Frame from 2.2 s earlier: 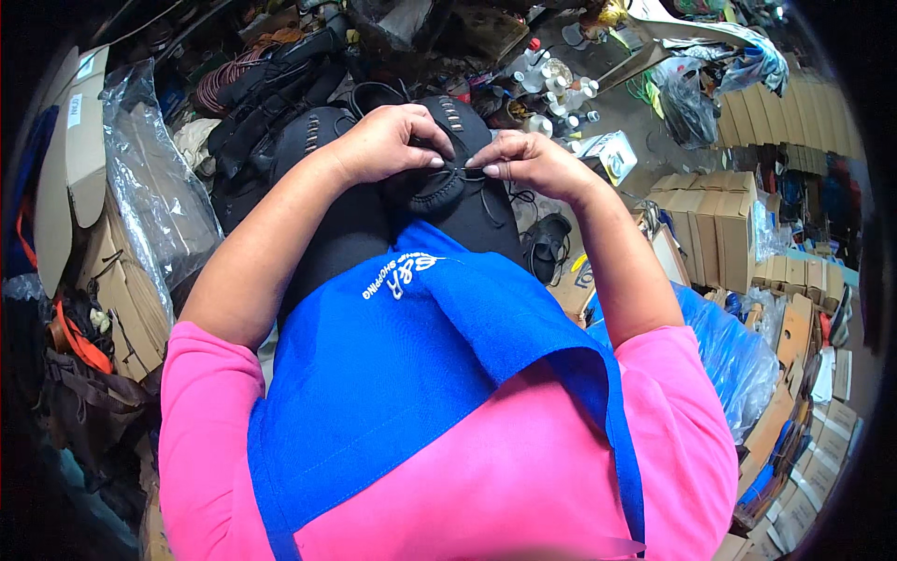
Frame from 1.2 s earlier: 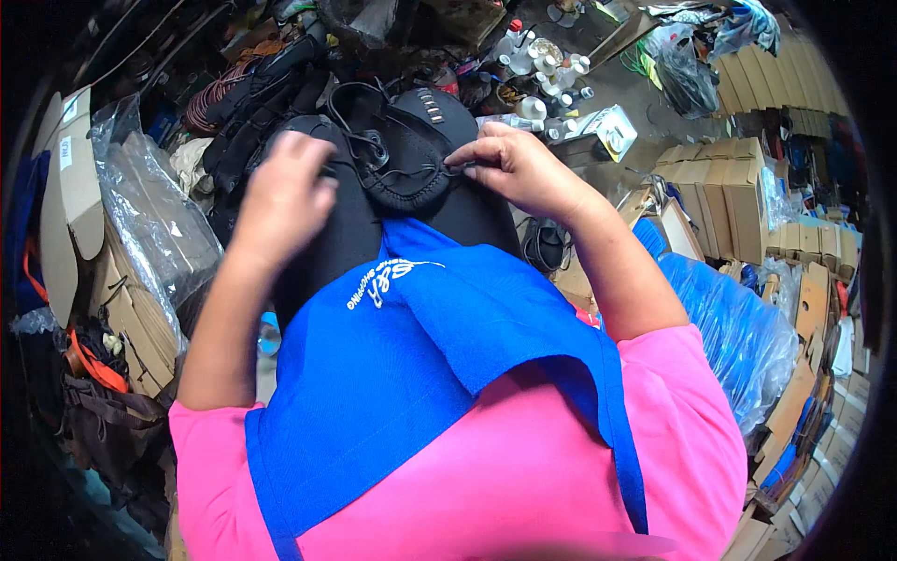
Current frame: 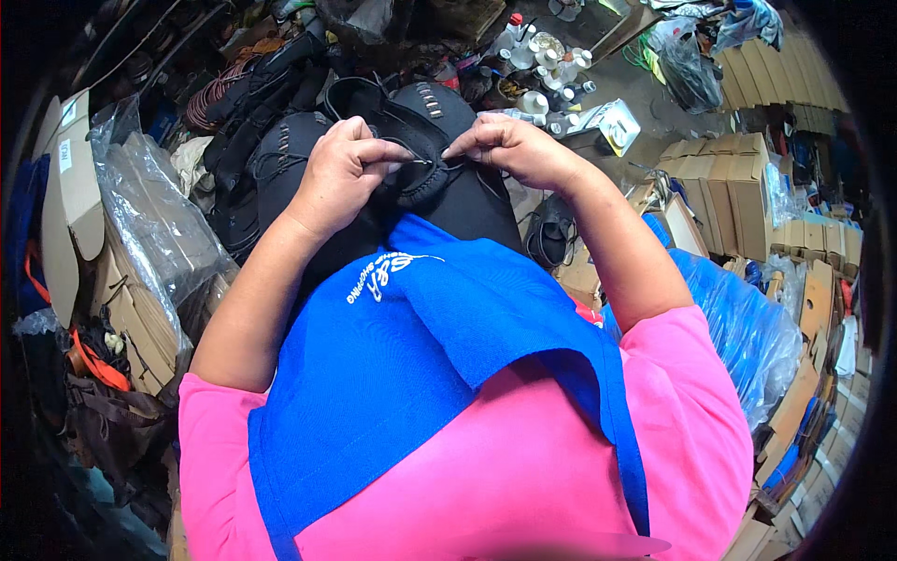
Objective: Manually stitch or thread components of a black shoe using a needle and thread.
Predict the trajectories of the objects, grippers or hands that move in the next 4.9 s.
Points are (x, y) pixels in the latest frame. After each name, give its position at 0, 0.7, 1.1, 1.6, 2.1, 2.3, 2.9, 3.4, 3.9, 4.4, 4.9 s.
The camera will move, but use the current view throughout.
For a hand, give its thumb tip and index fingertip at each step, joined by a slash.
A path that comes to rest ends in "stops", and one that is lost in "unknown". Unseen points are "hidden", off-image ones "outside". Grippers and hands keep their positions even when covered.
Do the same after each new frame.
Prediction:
black leather shoe: (402, 140) (405, 139) (403, 138) (410, 139) (407, 133) (405, 128) (397, 147) (383, 142) (383, 142) (404, 160) (407, 167)
metal sewing needle: (440, 161) (436, 161) (436, 152) (424, 161) (414, 165) (410, 166) (398, 171) (172, 167) (291, 146) (407, 144) (415, 153)
metal sewing needle: (419, 160) (423, 161) (413, 156) (438, 157) (467, 154) (467, 154) (440, 163) (542, 101) (484, 122) (426, 149) (432, 163)
black thread: (484, 182) (480, 182) (463, 169) (450, 169) (462, 169) (459, 168) (416, 165) (410, 160) (393, 169) (445, 159) (446, 170)
left hand: (385, 168)/(404, 153) (405, 166)/(420, 152) (401, 170)/(406, 151) (403, 162)/(401, 151) (410, 162)/(407, 152) (411, 169)/(411, 159) (360, 180)/(367, 173) (142, 183)/(150, 174) (79, 262)/(86, 265) (402, 161)/(408, 141) (410, 169)/(416, 157)
right hand: (470, 159)/(446, 158) (468, 166)/(441, 158) (457, 165)/(440, 150) (448, 161)/(450, 156) (500, 196)/(507, 187) (507, 111)/(515, 105) (474, 160)/(461, 156) (564, 91)/(552, 92) (688, 145)/(684, 148) (454, 143)/(439, 135) (450, 166)/(439, 157)

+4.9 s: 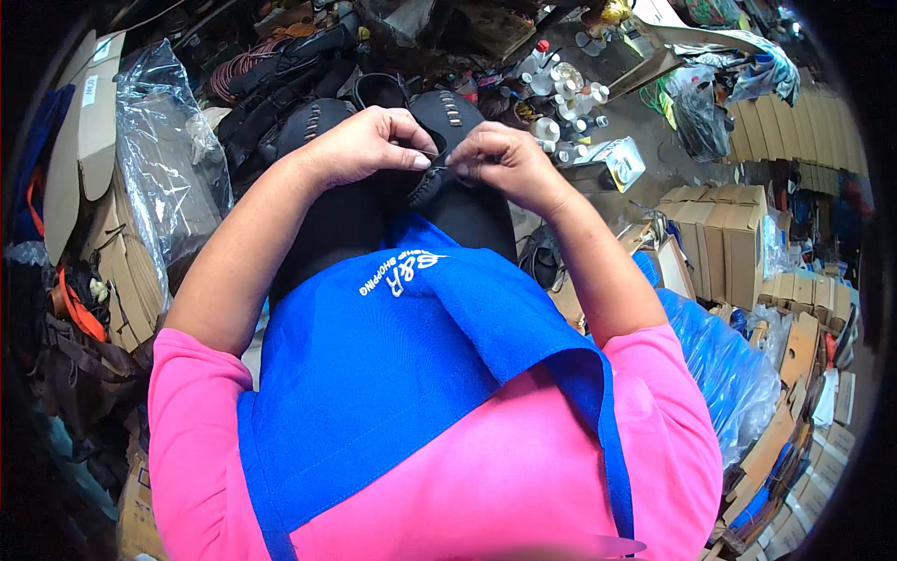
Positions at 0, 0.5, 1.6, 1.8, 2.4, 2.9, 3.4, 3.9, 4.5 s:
black leather shoe: (418, 168) (417, 163) (405, 146) (405, 146) (405, 146) (431, 165) (419, 166) stops
metal sewing needle: (429, 156) (438, 171) (560, 170) hidden hidden hidden (454, 167) stops
black thread: (455, 177) (441, 177) (412, 171) (472, 163) (436, 170) (464, 187) (468, 187) (453, 174) (478, 188)
left hand: (422, 169)/(429, 160) (418, 183)/(444, 167) (286, 212)/(272, 199) (265, 82)/(274, 112) (256, 64)/(270, 67) (448, 168)/(446, 151) (432, 156)/(441, 150) (434, 156)/(445, 151) (426, 166)/(446, 156)
right hand: (460, 173)/(451, 163) (474, 193)/(457, 178) (640, 153)/(617, 168) (544, 183)/(531, 163) (599, 176)/(591, 159) (473, 195)/(484, 190) (482, 179)/(470, 166) (476, 172)/(468, 161) (475, 174)/(459, 164)

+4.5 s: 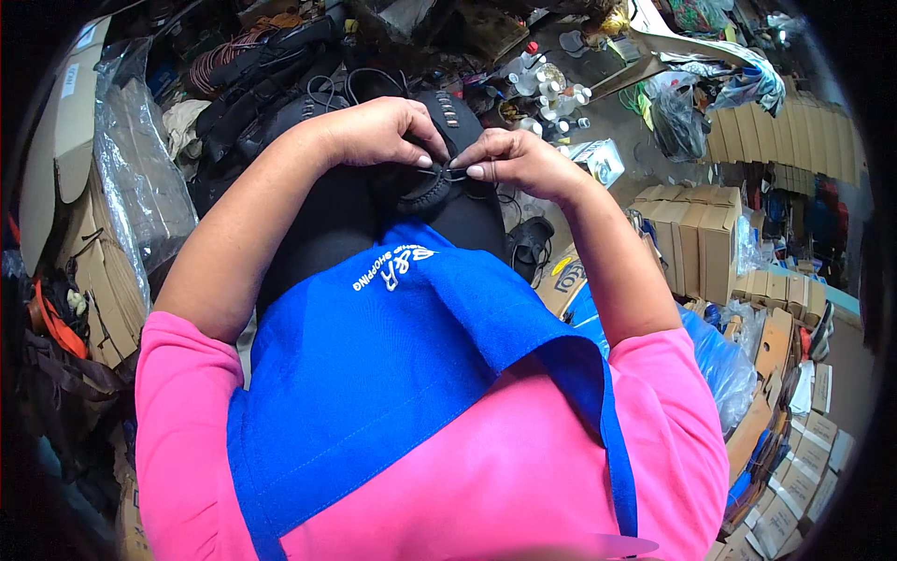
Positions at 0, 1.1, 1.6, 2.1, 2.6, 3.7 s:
black leather shoe: (416, 171) (410, 147) (412, 151) (413, 150) (417, 153) (415, 144)
metal sewing needle: (455, 170) (435, 173) (442, 178) (442, 178) (440, 176) (429, 174)
metal sewing needle: hidden (401, 180) (418, 172) (423, 172) (429, 173) (435, 173)
black thread: (474, 191) (417, 189) (469, 197) (469, 196) (470, 199) (432, 184)
left hand: (422, 167)/(442, 158) (367, 185)/(393, 162) (387, 174)/(404, 166) (389, 176)/(407, 168) (403, 173)/(421, 168) (411, 176)/(413, 166)
right hand: (470, 177)/(454, 166) (473, 206)/(449, 180) (471, 177)/(449, 167) (470, 177)/(450, 170) (472, 184)/(447, 173) (442, 181)/(444, 174)

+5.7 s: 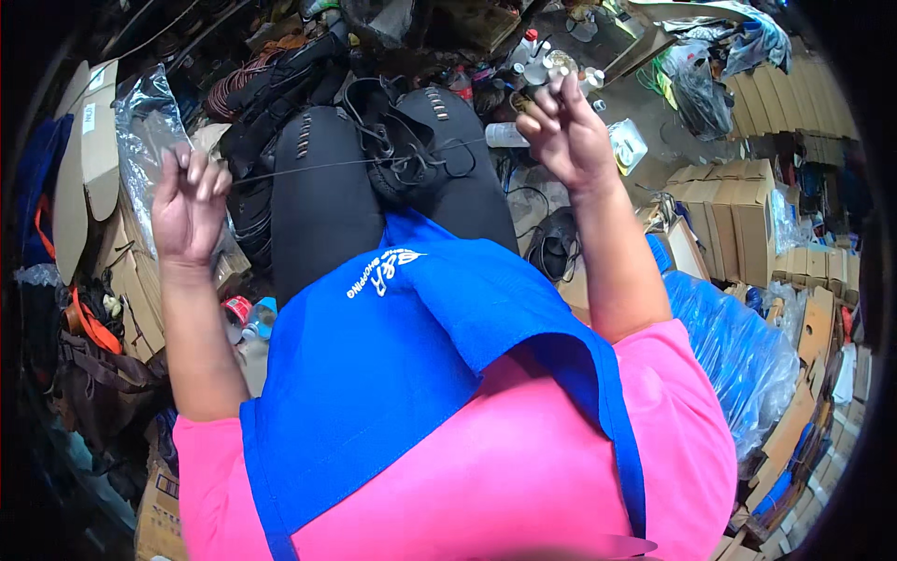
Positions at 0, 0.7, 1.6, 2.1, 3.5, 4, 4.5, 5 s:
black leather shoe: (398, 143) (403, 159) (409, 160) (410, 169) (396, 144) (400, 140) (417, 136) (407, 132)
metal sewing needle: (182, 163) (409, 132) (426, 162) (434, 167) hidden hidden hidden hidden
metal sewing needle: (555, 87) (437, 144) (433, 165) hidden hidden hidden hidden hidden
black thread: (406, 158) (427, 154) (434, 172) (410, 169) (357, 163) (379, 165) (415, 167) (315, 163)
left hand: (154, 159)/(169, 166) (405, 152)/(410, 135) (407, 171)/(431, 159) (410, 152)/(411, 134) (236, 94)/(251, 102) (356, 101)/(333, 97) (409, 127)/(397, 106) (431, 206)/(418, 185)
right hand: (575, 79)/(561, 94) (454, 141)/(445, 137) (467, 172)/(445, 166) (461, 167)/(448, 164) (562, 129)/(560, 104) (432, 165)/(445, 158) (440, 150)/(460, 155) (451, 174)/(480, 169)

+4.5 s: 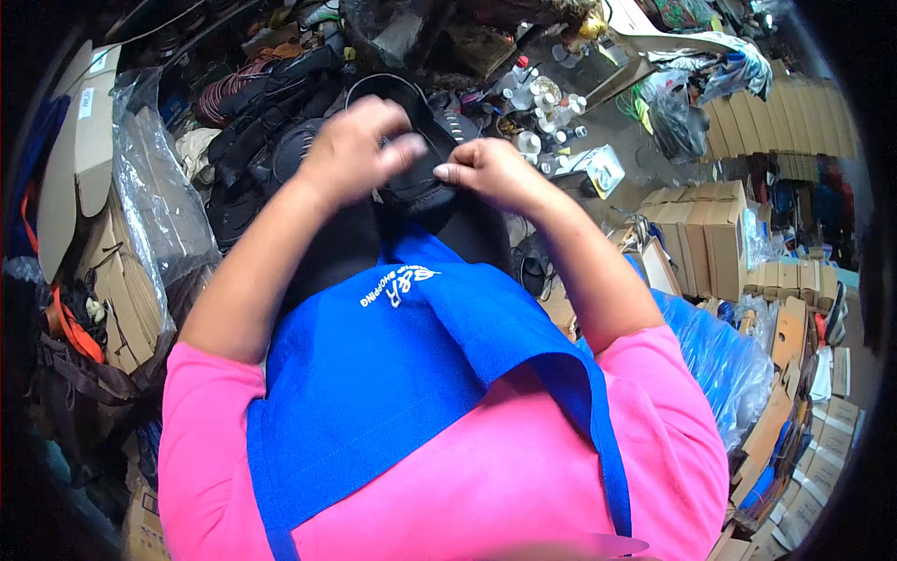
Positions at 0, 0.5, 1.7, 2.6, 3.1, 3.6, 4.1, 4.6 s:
black leather shoe: (413, 157) (406, 153) (418, 174) (416, 185) stops
black thread: (415, 188) (318, 178) (470, 202) (474, 202) (472, 203) (477, 202) stops
left hand: (413, 150)/(402, 128) (429, 227)/(419, 206) (406, 176)/(434, 158) (409, 180)/(423, 165) unknown
right hand: (439, 173)/(457, 179) (451, 197)/(476, 193) (479, 188)/(467, 179) (468, 185)/(458, 179) (470, 187)/(458, 180) (467, 187)/(459, 182) (479, 184)/(465, 181) (472, 185)/(458, 178)

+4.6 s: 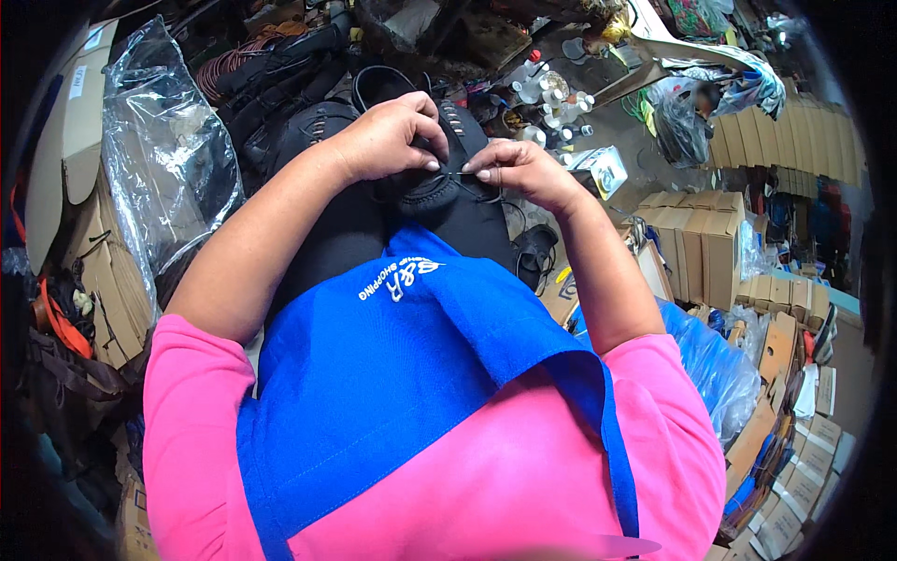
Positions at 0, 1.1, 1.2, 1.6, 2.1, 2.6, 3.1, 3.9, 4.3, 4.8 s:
black leather shoe: (422, 174) (417, 146) (414, 146) (420, 147) (425, 149) (425, 146) (425, 147) (422, 140) (415, 147) (415, 147)
metal sewing needle: (461, 174) (441, 176) (440, 176) (447, 178) (444, 176) (427, 175) hidden hidden (391, 175) (240, 124)
metal sewing needle: hidden (395, 188) (421, 163) (425, 176) (432, 174) (444, 176) (465, 168) (472, 173) (461, 175) (531, 122)
black thread: (485, 194) (420, 193) (421, 195) (467, 189) (468, 190) (454, 189) (457, 182) (463, 172) (425, 160) (448, 171)
left hand: (427, 170)/(441, 152) (368, 195)/(386, 183) (381, 180)/(398, 166) (391, 179)/(406, 170) (407, 174)/(422, 168) (421, 184)/(422, 173) (403, 178)/(403, 169) (414, 178)/(418, 169) (352, 182)/(362, 172) (199, 109)/(225, 116)
right hand: (480, 180)/(465, 172) (473, 213)/(454, 186) (477, 205)/(455, 183) (478, 182)/(454, 174) (474, 190)/(450, 174) (453, 184)/(447, 173) (482, 179)/(481, 177) (494, 154)/(497, 140) (488, 181)/(486, 175) (561, 109)/(546, 111)

